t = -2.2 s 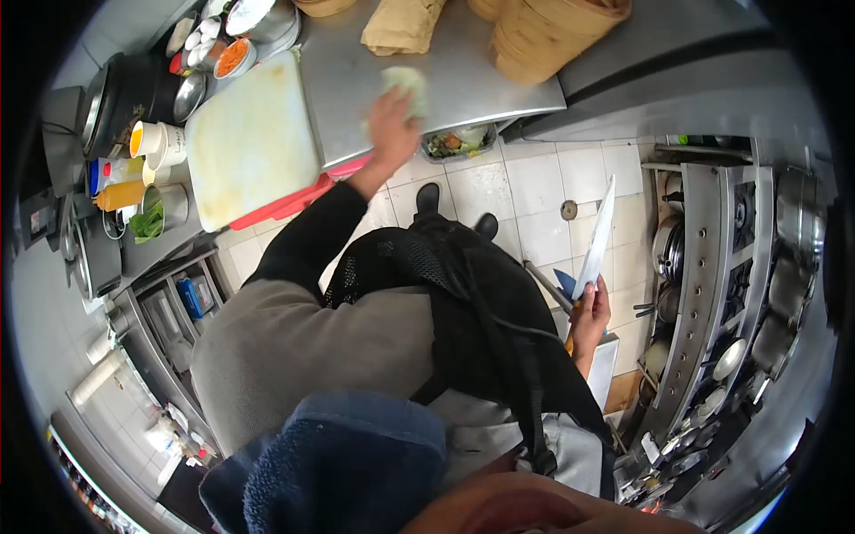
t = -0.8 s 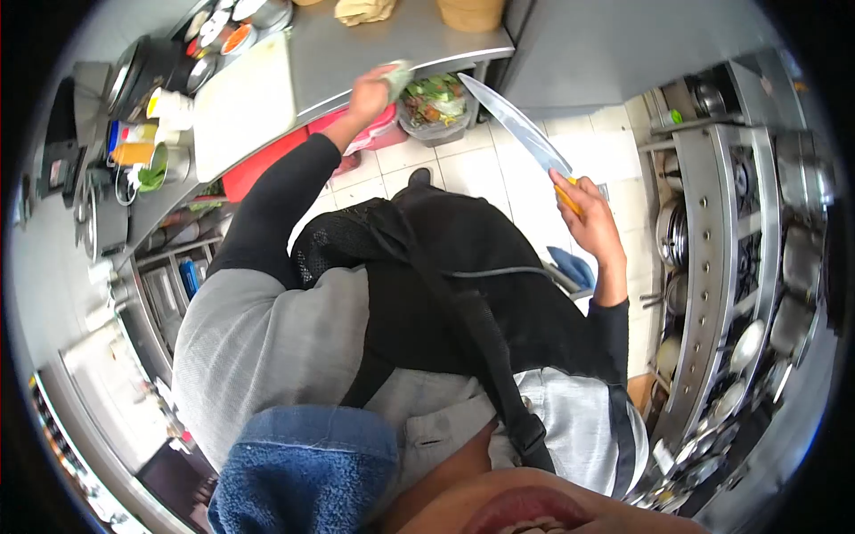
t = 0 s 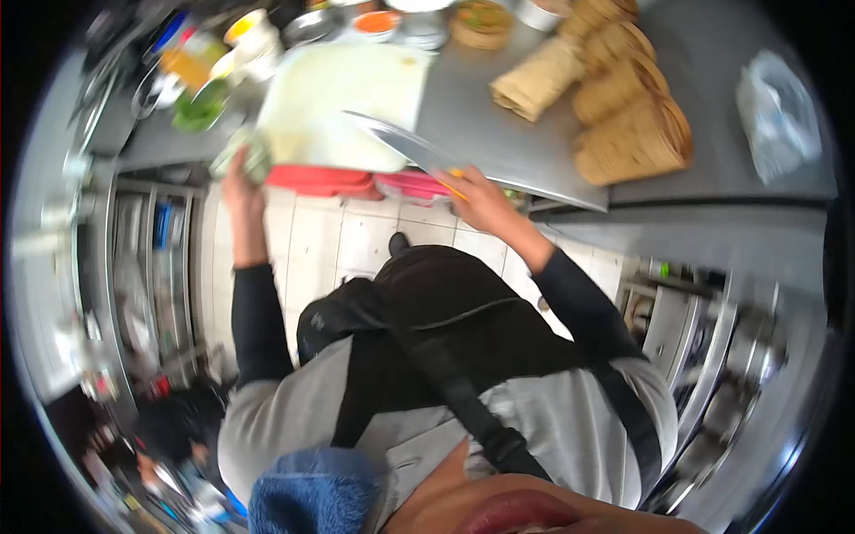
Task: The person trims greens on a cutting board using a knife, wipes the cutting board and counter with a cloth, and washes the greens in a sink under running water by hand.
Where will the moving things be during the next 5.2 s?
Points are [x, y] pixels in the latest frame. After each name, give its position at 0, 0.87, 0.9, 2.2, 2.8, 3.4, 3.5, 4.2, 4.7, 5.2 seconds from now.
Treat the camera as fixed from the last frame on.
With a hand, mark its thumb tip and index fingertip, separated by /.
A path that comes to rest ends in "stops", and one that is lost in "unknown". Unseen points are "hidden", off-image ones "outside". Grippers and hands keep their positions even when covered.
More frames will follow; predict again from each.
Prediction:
pale green cloth: [242, 156] [532, 155] [546, 172] [655, 307] [735, 307] [745, 251] [750, 249] [754, 225] [759, 237] [761, 219]
steel bowl of greens: hidden [415, 494] [415, 494] [604, 440] [676, 402] [707, 360] [713, 350] [735, 284] [755, 282] [755, 282]
left hand: [243, 149]/[247, 141] [542, 157]/[547, 144] [556, 175]/[564, 160] [663, 313]/[658, 312] [740, 310]/[741, 305] [742, 253]/[745, 253] [749, 249]/[751, 249] [754, 225]/[754, 219] [763, 235]/[758, 235] [780, 226]/[778, 228]
right hand: [458, 196]/[438, 173] [521, 270]/[529, 254] [526, 275]/[536, 260] [593, 449]/[591, 452] [673, 408]/[670, 411] [712, 358]/[707, 364] [719, 349]/[715, 354] [738, 292]/[736, 295] [764, 249]/[763, 251] [760, 220]/[760, 223]

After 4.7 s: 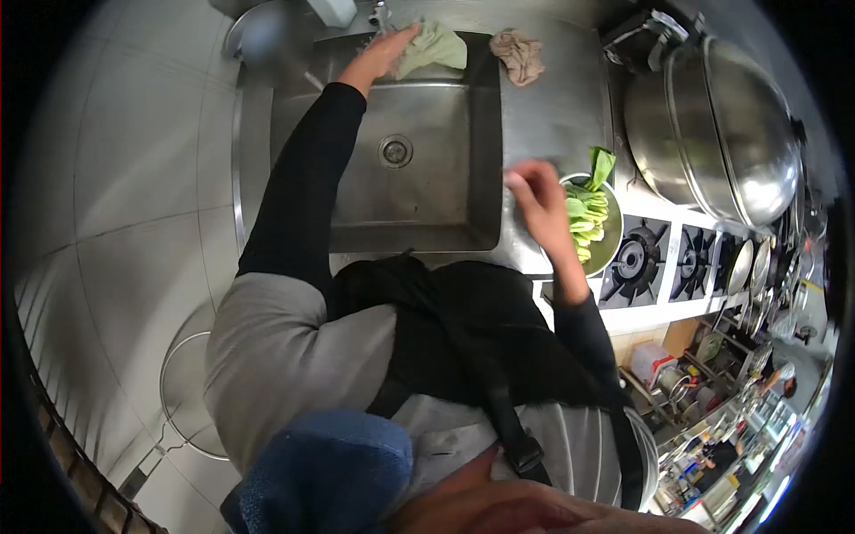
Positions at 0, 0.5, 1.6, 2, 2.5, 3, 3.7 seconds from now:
pale green cloth: [432, 48] [378, 73] [379, 73] [377, 59] [414, 70] [424, 91] [440, 128]
left hand: [423, 35]/[422, 40] outside [389, 81]/[381, 62] [357, 50]/[369, 41] [397, 46]/[415, 41] [419, 79]/[421, 84] [433, 96]/[447, 108]
right hand: [512, 180]/[515, 170] [376, 44]/[384, 34] [380, 41]/[382, 32] [376, 37]/[386, 43] [430, 45]/[445, 37] [403, 109]/[412, 93] [439, 173]/[424, 148]

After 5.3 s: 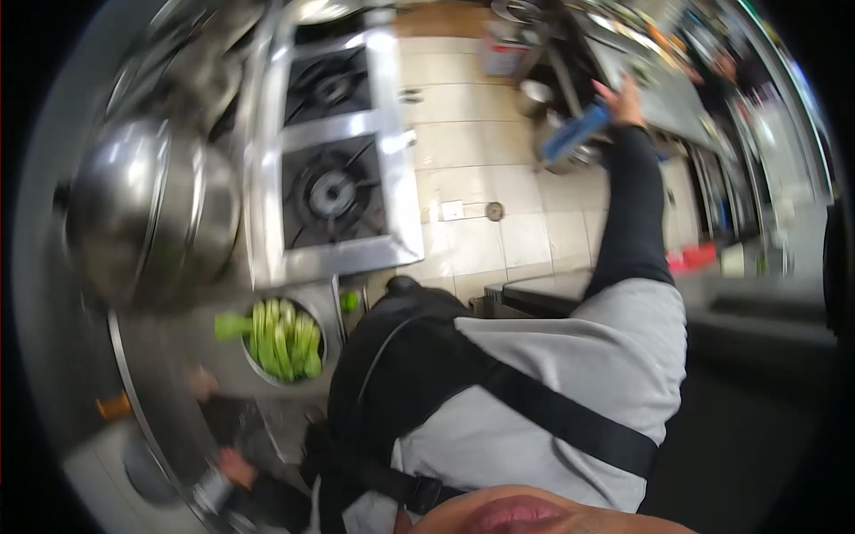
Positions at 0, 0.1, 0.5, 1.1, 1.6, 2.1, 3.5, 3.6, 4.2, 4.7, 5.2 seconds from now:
steel bowl of greens: [285, 342] [285, 342] [272, 359] [281, 384] stops
bunch of bok choy: hidden hidden [240, 355] [242, 355] [194, 438] [225, 469] [221, 462] [212, 458] [211, 458] [217, 466] [203, 442]
left hand: [234, 454]/[227, 449] [229, 462]/[221, 449] [227, 463]/[226, 467] [191, 479]/[186, 466] [199, 453]/[200, 440] [221, 476]/[218, 463] [222, 460]/[220, 456] [216, 454]/[213, 452] [219, 461]/[217, 459] [218, 466]/[218, 461] [204, 443]/[202, 439]
right hand: [617, 72]/[610, 69] [583, 68]/[571, 64] [265, 333]/[252, 321] [282, 352]/[253, 341] [206, 434]/[203, 427] [224, 468]/[218, 462] [218, 453]/[215, 447] [212, 451]/[212, 444] [215, 456]/[215, 449] [221, 465]/[220, 456] [210, 443]/[209, 438]

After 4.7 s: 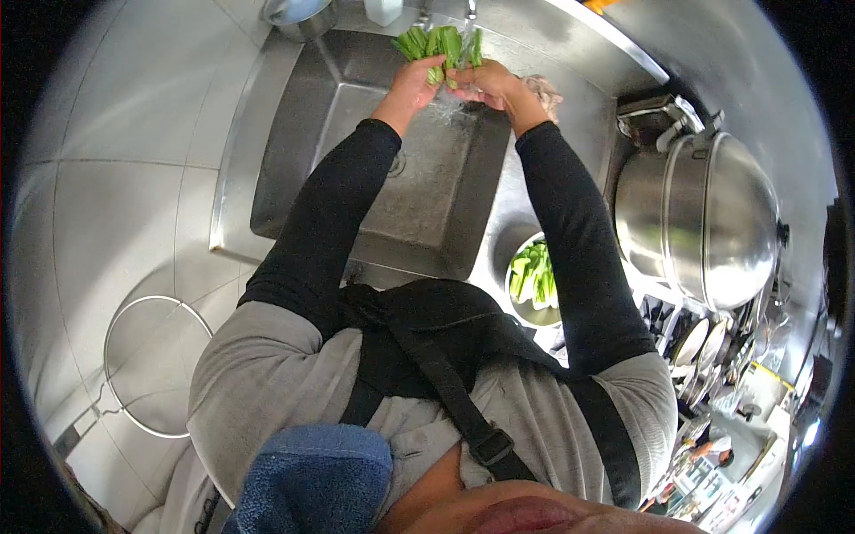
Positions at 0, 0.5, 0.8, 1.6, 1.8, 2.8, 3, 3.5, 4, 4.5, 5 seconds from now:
bunch of bok choy: [440, 49] [496, 72] [458, 69] [496, 65] [501, 70] [451, 56] [474, 65] [504, 76] [461, 56] [543, 120] [551, 181]
left hand: [437, 50]/[439, 51] [493, 72]/[492, 67] [442, 61]/[439, 56] [479, 63]/[479, 66] [491, 74]/[484, 75] [435, 58]/[433, 57] [470, 62]/[466, 62] [496, 52]/[512, 54] [432, 45]/[440, 43] [482, 92]/[485, 95] [397, 149]/[399, 152]
right hand: [449, 69]/[453, 69] [493, 86]/[496, 87] [470, 75]/[467, 76] [500, 70]/[499, 77] [490, 86]/[495, 86] [463, 53]/[457, 54] [481, 74]/[473, 69] [499, 74]/[496, 74] [467, 60]/[464, 64] [531, 134]/[531, 129] [499, 123]/[511, 126]

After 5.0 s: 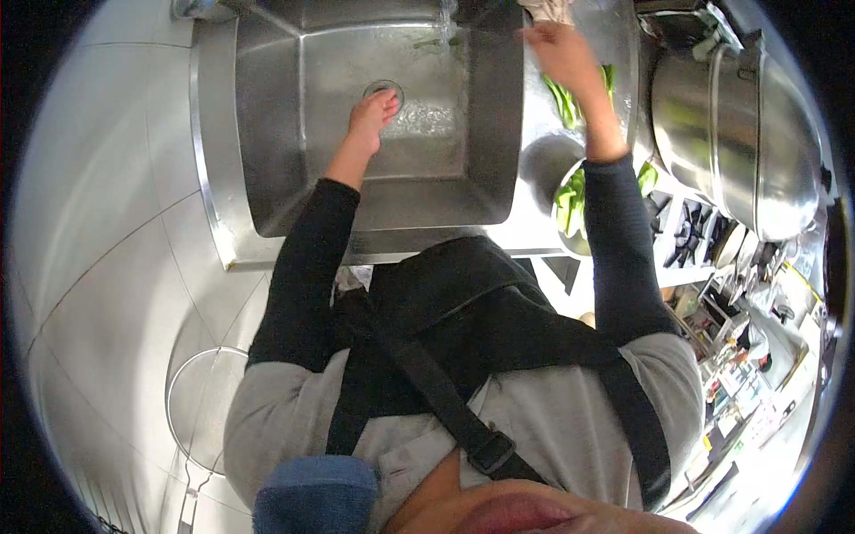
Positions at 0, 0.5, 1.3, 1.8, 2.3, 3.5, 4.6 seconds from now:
bunch of bok choy: hidden hidden [629, 199] [623, 162] [668, 178] outside outside
single bok choy leaf: [434, 43] [442, 45] [561, 96] [561, 96] [561, 96] hidden hidden
left hand: [392, 92]/[395, 93] [321, 163]/[324, 156] [560, 93]/[555, 88] [581, 179]/[577, 168] [589, 155]/[575, 153] outside outside
right hand: [512, 40]/[526, 40] [416, 69]/[416, 59] [633, 165]/[634, 171] [603, 186]/[614, 177] [651, 183]/[661, 176] outside outside

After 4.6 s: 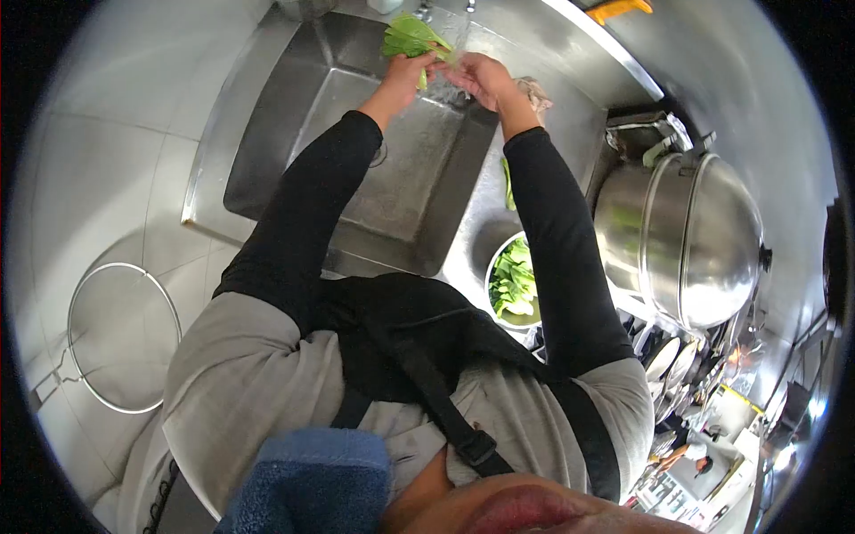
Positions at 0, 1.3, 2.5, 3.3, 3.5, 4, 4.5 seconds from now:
bunch of bok choy: [417, 43] [452, 59] [453, 63] [412, 55] [434, 59] [496, 64] [444, 43]
left hand: [435, 55]/[435, 49] [458, 61]/[458, 65] [453, 63]/[452, 62] [396, 48]/[395, 49] [437, 51]/[438, 55] [485, 58]/[480, 58] [440, 46]/[439, 46]
right hand: [457, 62]/[454, 58] [464, 82]/[460, 79] [470, 74]/[465, 76] [454, 49]/[445, 51] [460, 59]/[449, 71] [493, 73]/[484, 79] [447, 51]/[447, 60]

